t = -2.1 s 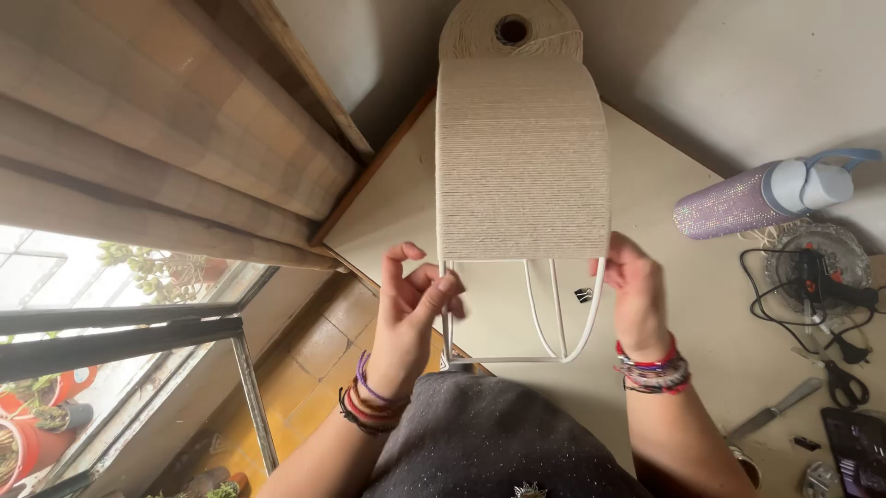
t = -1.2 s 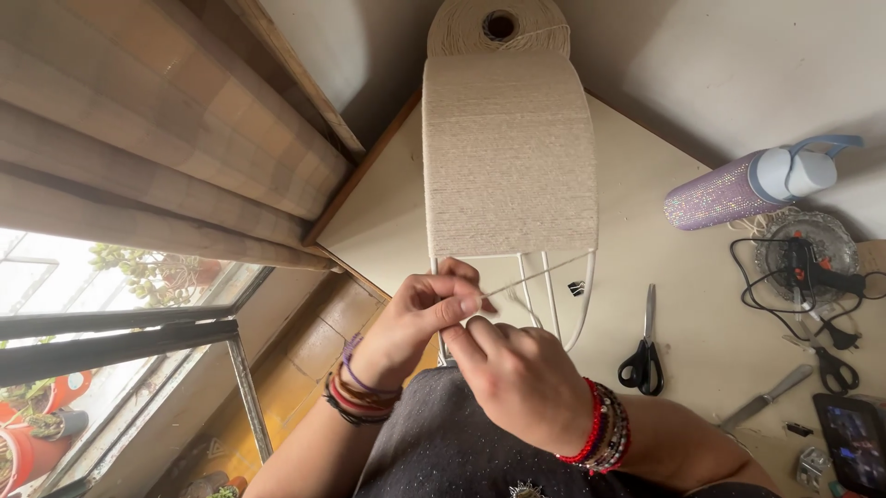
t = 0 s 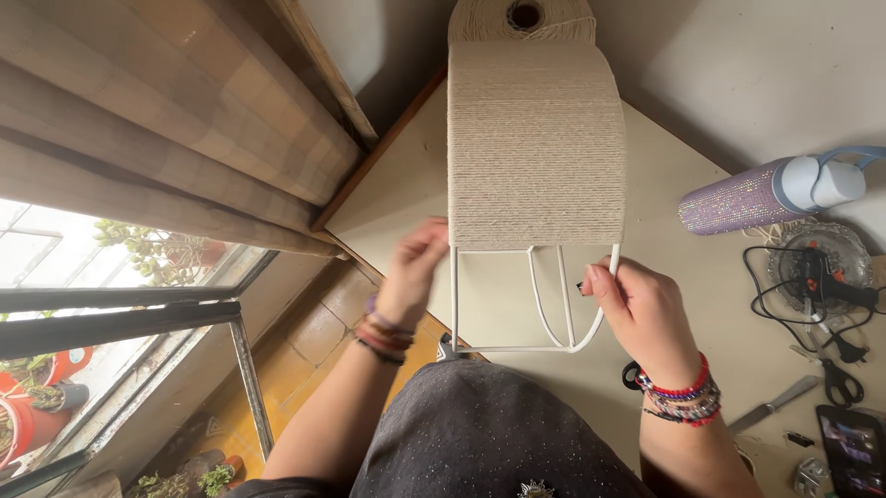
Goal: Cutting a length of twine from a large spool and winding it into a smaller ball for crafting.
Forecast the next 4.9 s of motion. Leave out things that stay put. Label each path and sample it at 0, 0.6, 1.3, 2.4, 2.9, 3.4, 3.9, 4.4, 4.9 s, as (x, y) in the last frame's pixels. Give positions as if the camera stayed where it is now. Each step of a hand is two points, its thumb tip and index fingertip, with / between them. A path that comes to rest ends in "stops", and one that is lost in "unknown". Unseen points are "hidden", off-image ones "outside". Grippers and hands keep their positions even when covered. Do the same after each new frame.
twine-wrapped white lampshade frame: (536, 190) (535, 190) (534, 199) (542, 201) (541, 206) (530, 196) (530, 194) (530, 191) (546, 184)
black binder clip: (580, 288) hidden hidden hidden (424, 305) (430, 241) (428, 246) (441, 242) (456, 231)
loose tail of cream twine: (478, 255) (514, 254) (529, 256) (525, 254) (514, 252) (509, 260) (510, 260) (509, 252) (517, 246)
left hand: (454, 231)/(465, 237) (551, 263)/(557, 254) (521, 349)/(527, 354) (556, 358)/(555, 351) (428, 304)/(417, 299) (422, 241)/(432, 216) (421, 264)/(415, 216) (433, 256)/(434, 227) (448, 246)/(449, 218)
right hand: (594, 267)/(588, 290) (561, 264)/(549, 264) (577, 264)/(564, 262) (572, 258)/(562, 263) (575, 262)/(563, 268) (567, 270)/(558, 274) (570, 271)/(561, 277) (571, 264)/(562, 272) (575, 261)/(569, 267)

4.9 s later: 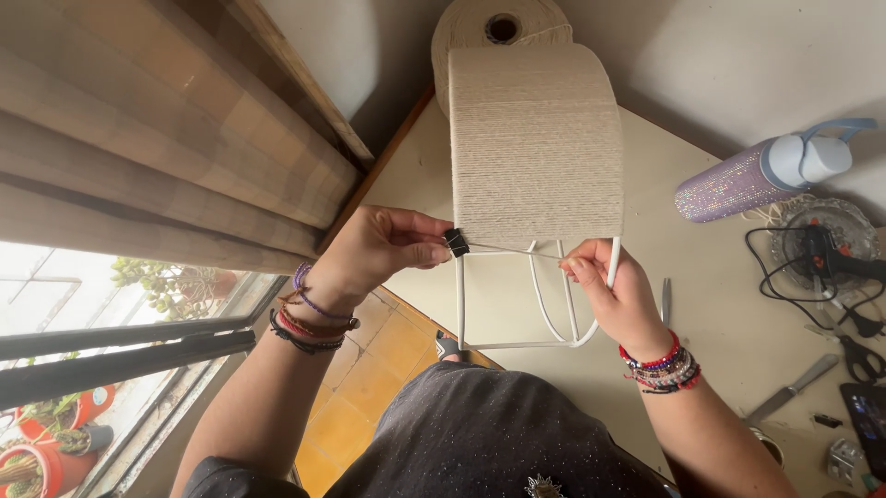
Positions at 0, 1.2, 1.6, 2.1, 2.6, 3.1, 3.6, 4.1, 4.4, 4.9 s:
large black-handled scissors: (666, 311) (666, 311) (666, 311) (661, 331) (681, 321) (676, 344) (653, 359) (629, 348) (628, 346) (634, 337)
loose tail of cream twine: (516, 252) (564, 250) (554, 253) (517, 273) (533, 261) (536, 254) (537, 260) (536, 266) (536, 261) (544, 251)
left hand: (448, 256)/(448, 230) (587, 249)/(582, 252) (597, 261)/(596, 256) (551, 285)/(546, 284) (573, 270)/(563, 253) (597, 247)/(600, 243) (585, 263)/(589, 256) (586, 268)/(583, 257) (593, 266)/(588, 263) (545, 273)/(554, 287)
right hand: (573, 261)/(569, 268) (576, 262)/(575, 259) (591, 295)/(587, 262) (660, 367)/(679, 346) (658, 345)/(685, 321) (661, 388)/(654, 344) (640, 425)/(636, 359) (606, 403)/(613, 348) (601, 395)/(620, 348) (612, 377)/(617, 345)

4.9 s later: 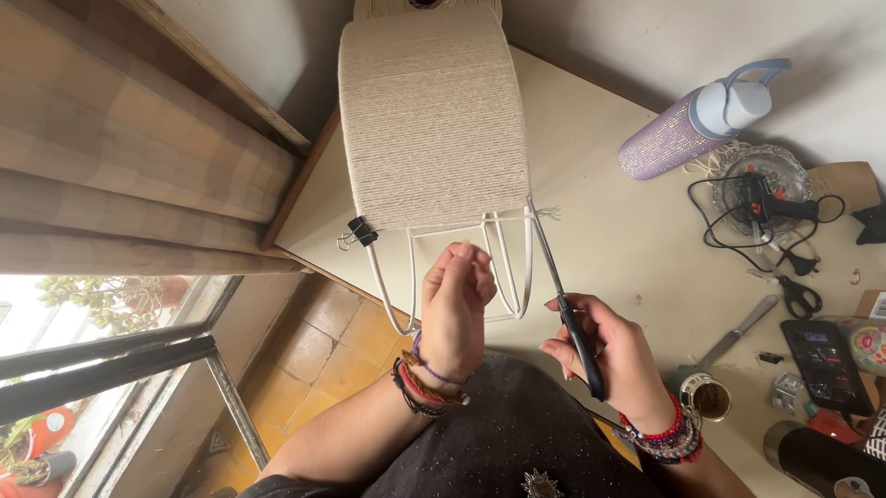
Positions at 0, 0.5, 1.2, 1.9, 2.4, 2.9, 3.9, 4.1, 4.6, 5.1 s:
twine-wrapped white lampshade frame: (435, 163) (435, 163) (435, 163) (435, 163) (435, 163) (435, 163) (435, 163) (435, 163) (436, 172) (432, 230)
large black-handled scissors: (565, 304) (565, 308) (551, 293) (550, 287) (549, 292) (538, 291) (579, 252) (568, 264) (621, 275) (621, 275)
loose tail of cream twine: (464, 227) (490, 221) (526, 228) (524, 226) (528, 228) (525, 236) hidden hidden hidden hidden
left hand: (468, 249)/(477, 263) (523, 232)/(513, 204) (512, 230)/(513, 224) (504, 225)/(498, 239) (513, 240)/(506, 223) (503, 231)/(497, 235) (508, 252)/(518, 232) (437, 270)/(453, 254) (377, 279)/(372, 252) (387, 362)/(417, 365)
right hand: (545, 347)/(550, 314) (545, 350)/(550, 316) (528, 347)/(540, 294) (526, 341)/(550, 290) (527, 346)/(538, 300) (513, 342)/(523, 298) (565, 282)/(594, 253) (567, 295)/(583, 265) (540, 265)/(501, 271) (531, 342)/(533, 372)

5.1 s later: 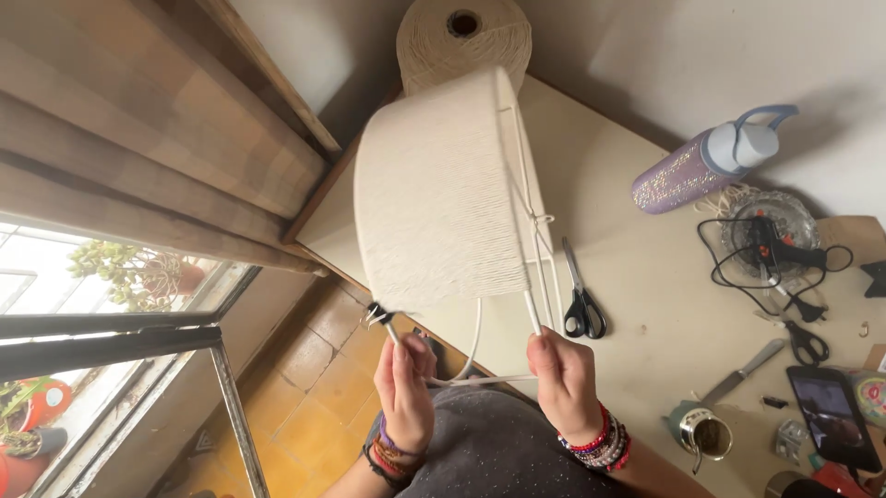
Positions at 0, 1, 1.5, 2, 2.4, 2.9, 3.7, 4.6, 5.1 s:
twine-wrapped white lampshade frame: (454, 228) (530, 249) (545, 250) (546, 242) stops
large spool of cream twine: (464, 39) (464, 39) (464, 39) (464, 39) (464, 39) outside (342, 113) (360, 185) (360, 185)
small hand-wound ball of twine: hidden hidden hidden hidden hidden hidden hidden (340, 171) (333, 204)
left hand: (398, 347)/(426, 354) (451, 349)/(455, 354) (462, 290)/(463, 251) (474, 269)/(483, 243) (429, 172)/(437, 149) (437, 82)/(424, 13) (372, 145)/(372, 114) (301, 152)/(306, 151) (329, 195)/(339, 208)
right hand: (538, 341)/(537, 374) (460, 361)/(474, 370) (484, 350)/(488, 345) (503, 275)/(498, 242) (439, 182)/(445, 145) (407, 107)/(423, 68) (388, 156)/(391, 116) (382, 180)/(371, 186) (415, 183)/(408, 162)

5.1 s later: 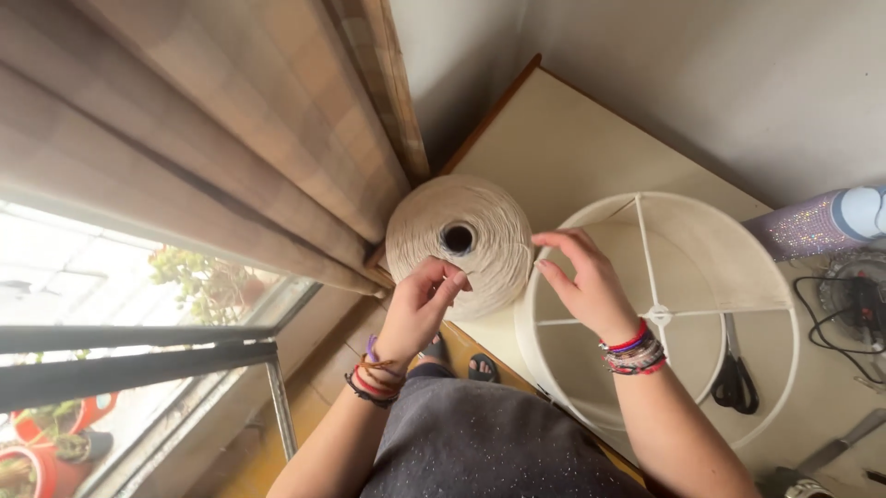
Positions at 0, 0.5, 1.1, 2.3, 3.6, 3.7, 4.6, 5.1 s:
small hand-wound ball of twine: (464, 281) (518, 296) (525, 277) (510, 252) (510, 255) (498, 280) (519, 235) (517, 266)
left hand: (462, 273)/(467, 285) (512, 291)/(517, 304) (526, 268)/(540, 266) (516, 310)/(519, 314) (497, 301)/(504, 307) (487, 288)/(493, 305) (478, 241)/(474, 265) (471, 255)/(482, 256)
right hand: (540, 261)/(534, 238) (547, 320)/(553, 296) (534, 315)/(536, 290) (512, 247)/(498, 243) (527, 282)/(493, 254) (516, 271)/(508, 276) (557, 252)/(492, 223) (566, 247)/(501, 281)

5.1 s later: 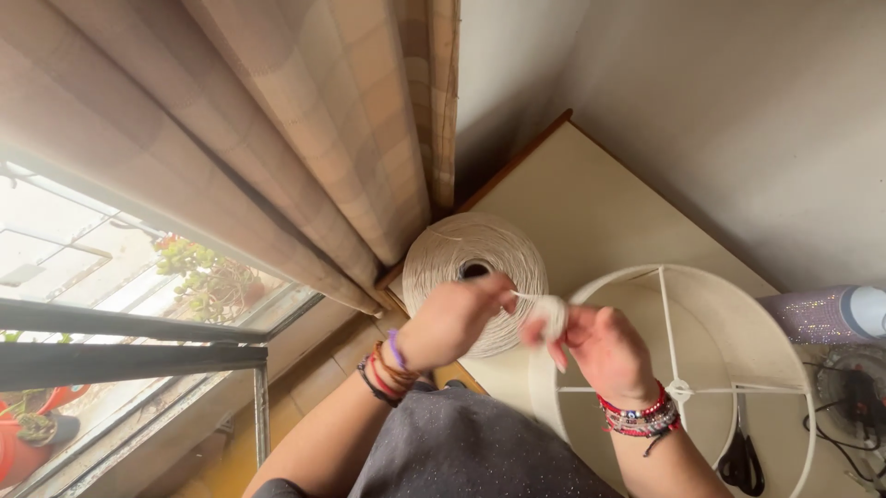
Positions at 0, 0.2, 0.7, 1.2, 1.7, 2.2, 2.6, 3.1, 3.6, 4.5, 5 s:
small hand-wound ball of twine: (550, 318) (540, 345) (531, 336) (536, 319) (551, 305) (565, 323) (560, 310) (557, 353) (556, 327) (563, 317) (574, 335)
left hand: (505, 300)/(513, 302) (514, 305)/(521, 321) (525, 337)/(533, 342) (522, 355)/(534, 362) (540, 360)/(538, 368) (528, 342)/(518, 354) (537, 356)/(534, 366) (526, 322)/(526, 328) (553, 367)/(545, 380) (548, 365)/(544, 376) (542, 347)/(540, 358)
right hand: (604, 309)/(531, 330) (571, 322)/(525, 358) (559, 328)/(548, 354) (576, 335)/(530, 323) (582, 326)/(534, 330) (604, 332)/(549, 352) (583, 329)/(544, 322) (593, 343)/(563, 379) (580, 333)/(559, 348) (567, 339)/(547, 338) (627, 349)/(560, 366)

